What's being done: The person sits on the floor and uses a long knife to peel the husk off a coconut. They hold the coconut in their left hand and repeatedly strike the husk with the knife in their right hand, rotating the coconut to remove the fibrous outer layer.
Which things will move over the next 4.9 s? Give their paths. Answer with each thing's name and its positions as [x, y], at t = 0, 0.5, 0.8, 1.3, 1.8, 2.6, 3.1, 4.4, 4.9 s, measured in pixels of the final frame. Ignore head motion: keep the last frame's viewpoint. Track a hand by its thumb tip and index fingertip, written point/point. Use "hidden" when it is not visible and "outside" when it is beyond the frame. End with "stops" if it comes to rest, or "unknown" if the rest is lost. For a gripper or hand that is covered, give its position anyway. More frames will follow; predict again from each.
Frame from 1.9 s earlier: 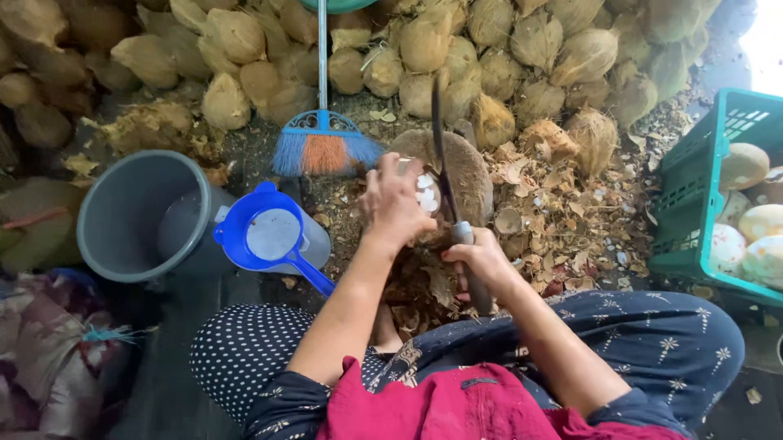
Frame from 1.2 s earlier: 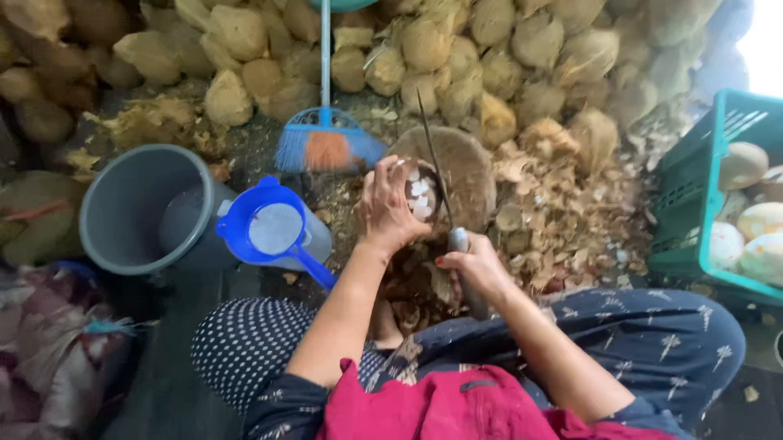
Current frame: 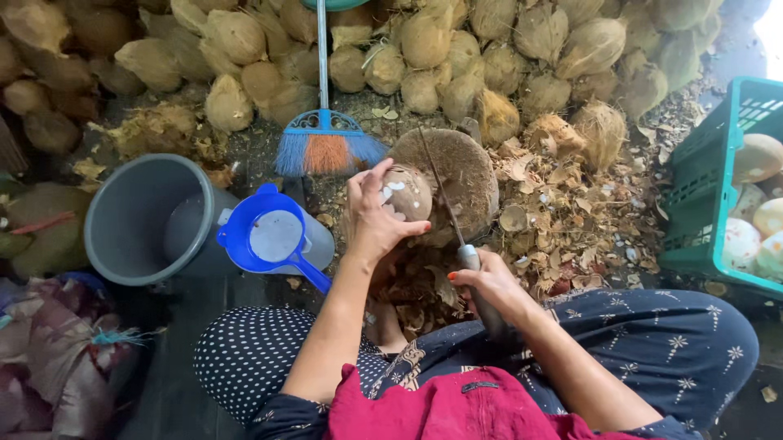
partly shelled coconut: [404, 196] [401, 200] [405, 198] [411, 197] [408, 197] [405, 200] [406, 201] [414, 219] [406, 206]
long curved knife: [456, 227] [424, 186] [410, 174] [438, 190] [438, 195] [444, 180] [440, 211] [516, 133] [444, 183]
left hand: [430, 228]/[388, 162] [423, 229]/[399, 171] [414, 230]/[396, 162] [422, 233]/[409, 168] [417, 235]/[406, 172] [412, 236]/[404, 171] [410, 237]/[401, 175] [424, 252]/[407, 193] [421, 243]/[396, 179]
right hand: [449, 279]/[456, 274] [444, 269]/[449, 250] [442, 266]/[443, 247] [444, 260]/[454, 250] [442, 256]/[446, 248] [451, 257]/[454, 243] [439, 265]/[448, 261] [464, 277]/[476, 272] [460, 290]/[463, 276]

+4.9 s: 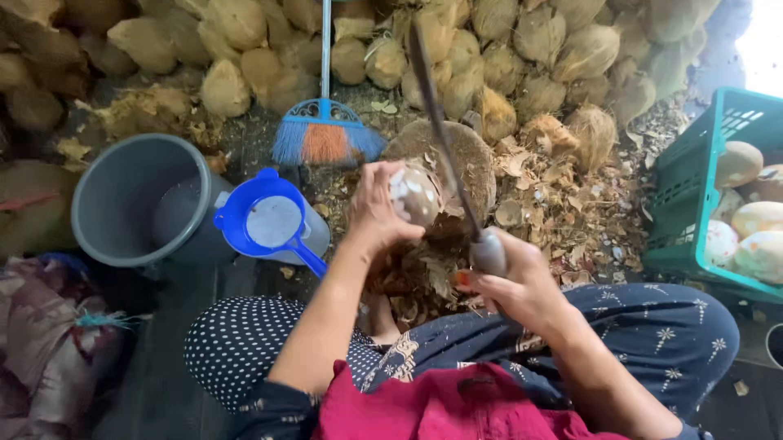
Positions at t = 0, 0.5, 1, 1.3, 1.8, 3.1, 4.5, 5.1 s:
partly shelled coconut: [410, 197] [403, 185] [403, 186] [405, 185] [389, 195] [408, 178] [418, 182] [415, 189]
long curved knife: [453, 171] [442, 200] [442, 207] [449, 186] [457, 206] [466, 206] [518, 115] [543, 136]
left hand: [422, 233]/[400, 169] [411, 219]/[399, 158] [415, 218]/[404, 153] [415, 218]/[401, 154] [393, 233]/[378, 164] [436, 207]/[385, 148] [434, 228]/[405, 152] [428, 229]/[398, 156]
right hand: [464, 277]/[467, 263] [439, 253]/[447, 250] [438, 259]/[445, 258] [448, 253]/[453, 239] [458, 247]/[464, 245] [454, 251]/[461, 246] [481, 218]/[490, 208] [473, 225]/[484, 228]

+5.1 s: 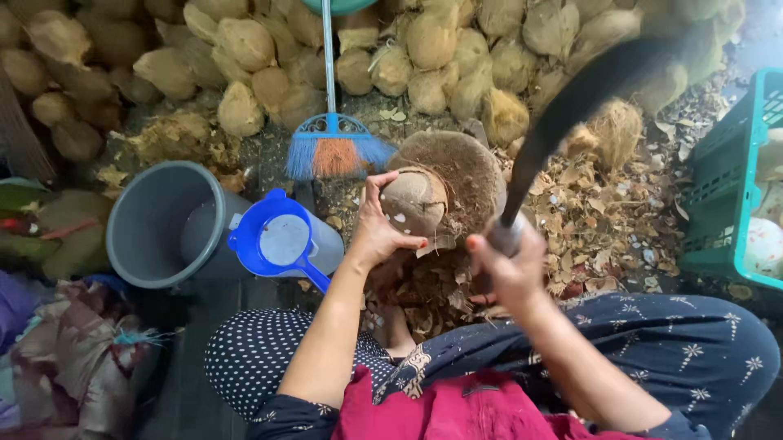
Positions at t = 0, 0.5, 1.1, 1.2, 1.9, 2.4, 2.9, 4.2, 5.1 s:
long curved knife: [538, 144] [515, 154] [454, 220] [455, 198] [528, 139] [476, 203] [442, 221] [446, 217] [440, 221]
left hand: [429, 242]/[395, 170] [424, 241]/[390, 170] [427, 244]/[395, 171] [428, 242]/[396, 170] [423, 244]/[392, 170] [421, 247]/[390, 172] [405, 247]/[375, 172] [418, 242]/[383, 173] [418, 242]/[385, 170]
right hand: [470, 241]/[481, 243] [461, 248]/[460, 250] [442, 265]/[449, 262] [448, 262]/[455, 254] [469, 235]/[480, 236] [449, 252]/[455, 253] [434, 268]/[442, 270] [436, 262]/[441, 260] [432, 267]/[436, 268]

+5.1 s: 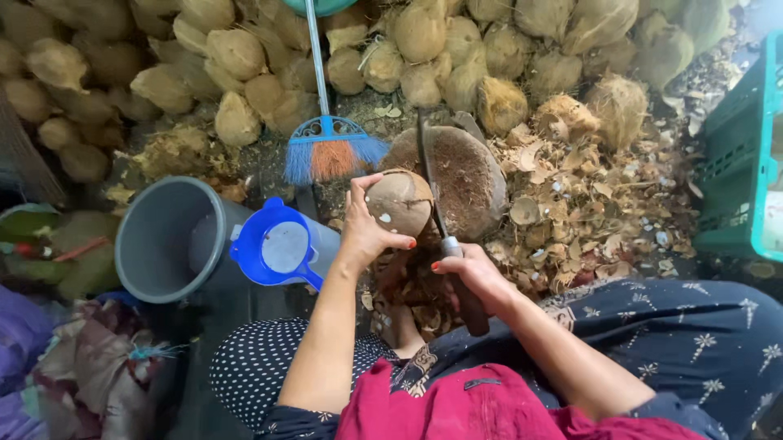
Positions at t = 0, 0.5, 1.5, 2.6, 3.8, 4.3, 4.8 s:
partly shelled coconut: [398, 204] [394, 205] [394, 200] [406, 201] [436, 206] [428, 207] [422, 207]
long curved knife: [439, 222] [436, 222] [441, 222] [473, 136] [543, 190] [478, 234] [472, 219]
left hand: [418, 245]/[379, 174] [414, 246]/[373, 177] [416, 237]/[367, 174] [430, 240]/[384, 171] [447, 239]/[436, 193] [439, 239]/[426, 186] [425, 234]/[434, 195]
right hand: [434, 270]/[439, 271] [429, 270]/[437, 270] [433, 275]/[436, 274] [444, 247]/[460, 243] [471, 273]/[486, 267] [463, 278]/[473, 276] [462, 274]/[472, 275]

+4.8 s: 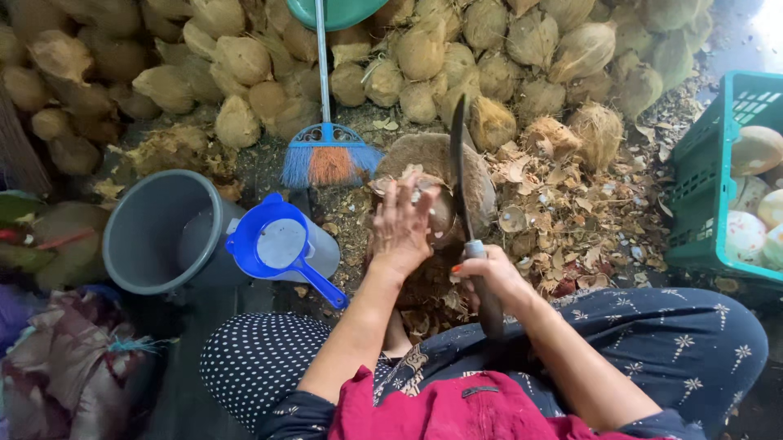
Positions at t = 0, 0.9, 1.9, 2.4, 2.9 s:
long curved knife: [465, 220] [465, 224] [474, 217] [463, 217] [557, 190]
left hand: [419, 235]/[430, 196] [439, 240]/[424, 192] [446, 229]/[412, 174] [444, 231]/[424, 180] [447, 235]/[430, 183]
right hand: [454, 272]/[463, 274] [457, 263]/[464, 266] [456, 259]/[465, 254] [454, 273]/[459, 269] [469, 260]/[478, 278]

